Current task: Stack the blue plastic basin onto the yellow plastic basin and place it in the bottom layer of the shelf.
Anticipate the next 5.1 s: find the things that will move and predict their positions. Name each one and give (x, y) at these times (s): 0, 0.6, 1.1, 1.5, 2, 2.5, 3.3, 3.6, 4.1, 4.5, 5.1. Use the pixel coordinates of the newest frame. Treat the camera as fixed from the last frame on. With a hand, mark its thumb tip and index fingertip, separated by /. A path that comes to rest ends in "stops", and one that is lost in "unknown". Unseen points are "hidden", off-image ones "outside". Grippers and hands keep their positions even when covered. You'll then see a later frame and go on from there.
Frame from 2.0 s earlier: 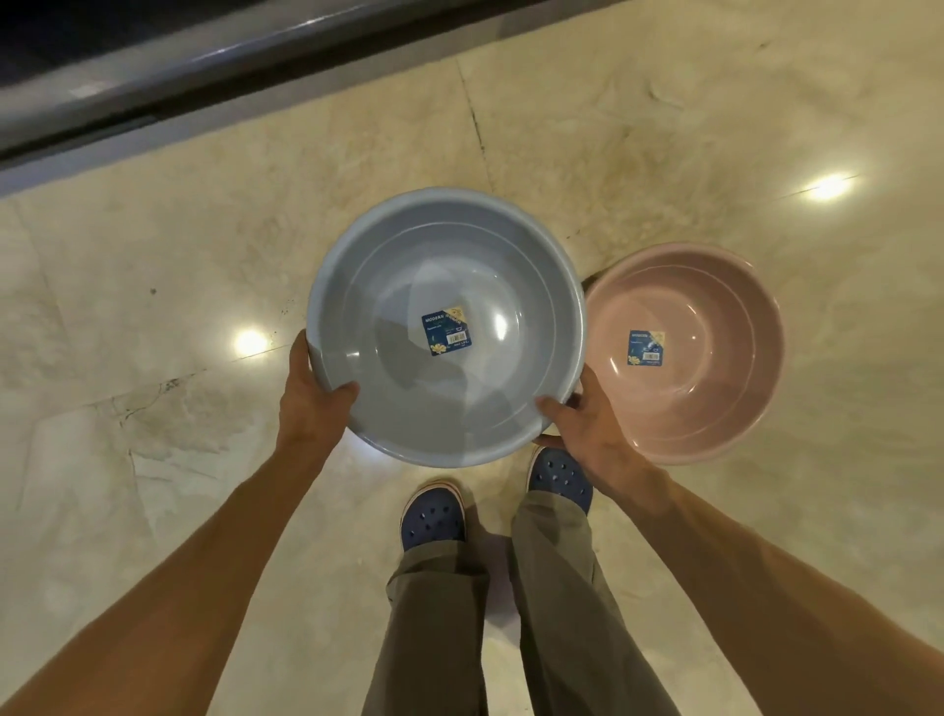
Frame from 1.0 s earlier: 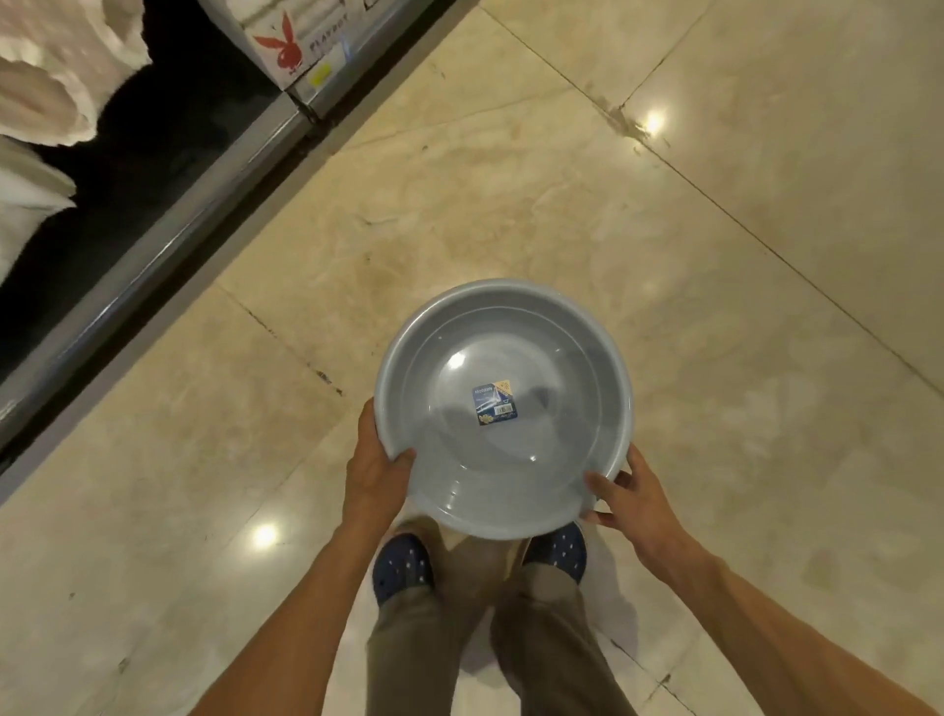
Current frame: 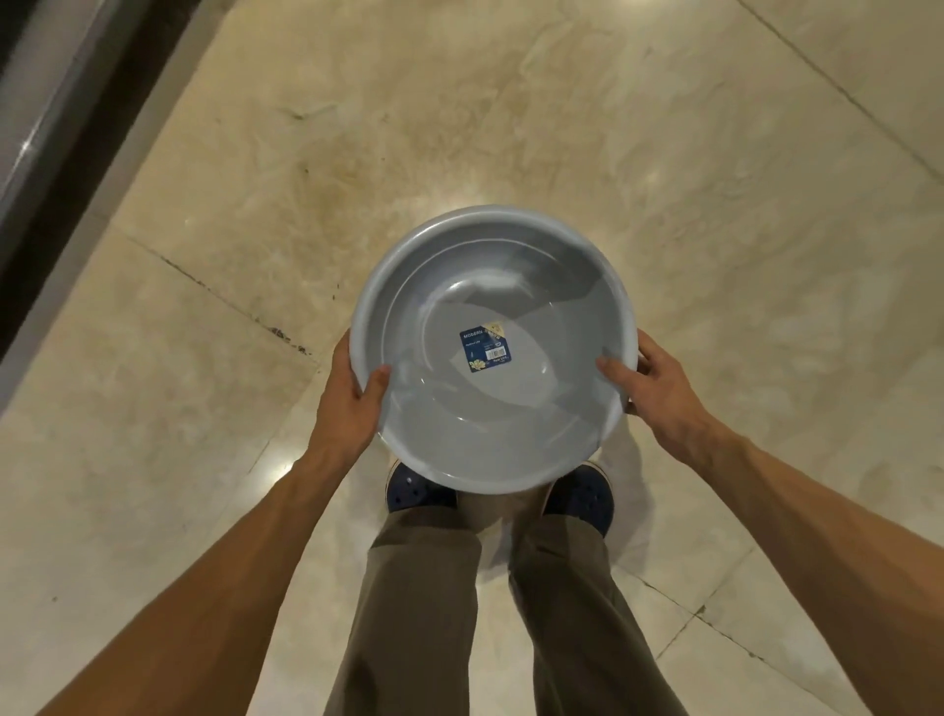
blue plastic basin: (493, 350) (730, 327) hidden hidden hidden hidden hidden outside outside outside outside
left hand: (390, 360)/(361, 325) (436, 283)/(378, 161) unknown
right hand: (598, 357)/(608, 322) outside unknown

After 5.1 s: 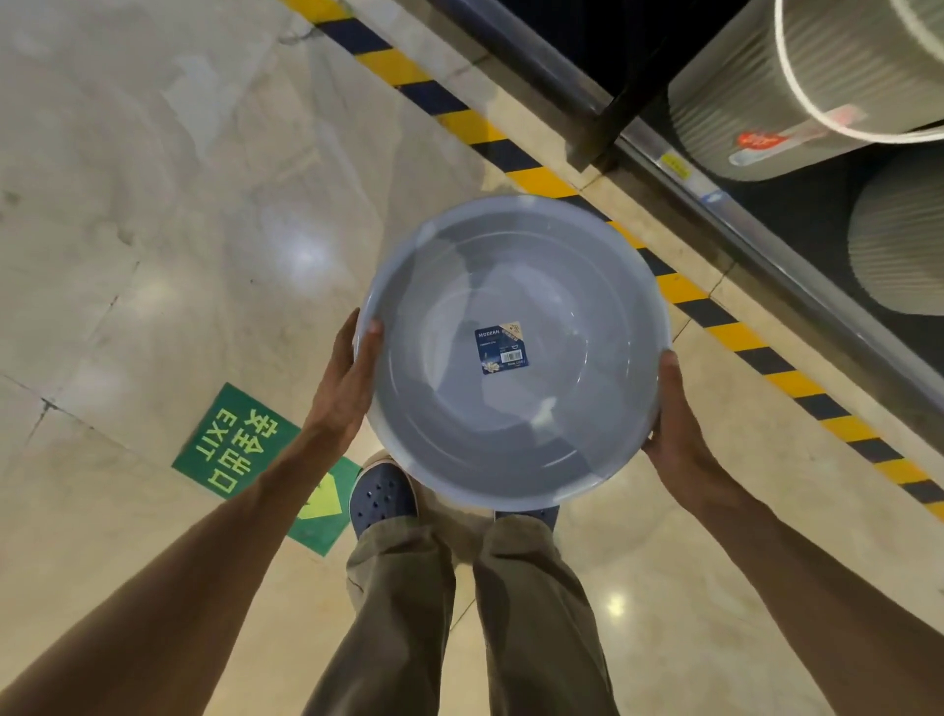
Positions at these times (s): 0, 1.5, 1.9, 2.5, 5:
blue plastic basin: (513, 351) (305, 286) outside hidden outside
yellow plastic basin: hidden hidden (253, 478) outside outside
left hand: (376, 319)/(369, 307) outside/(108, 255) unknown
right hand: (664, 354)/(628, 342) (610, 141)/(486, 197) unknown

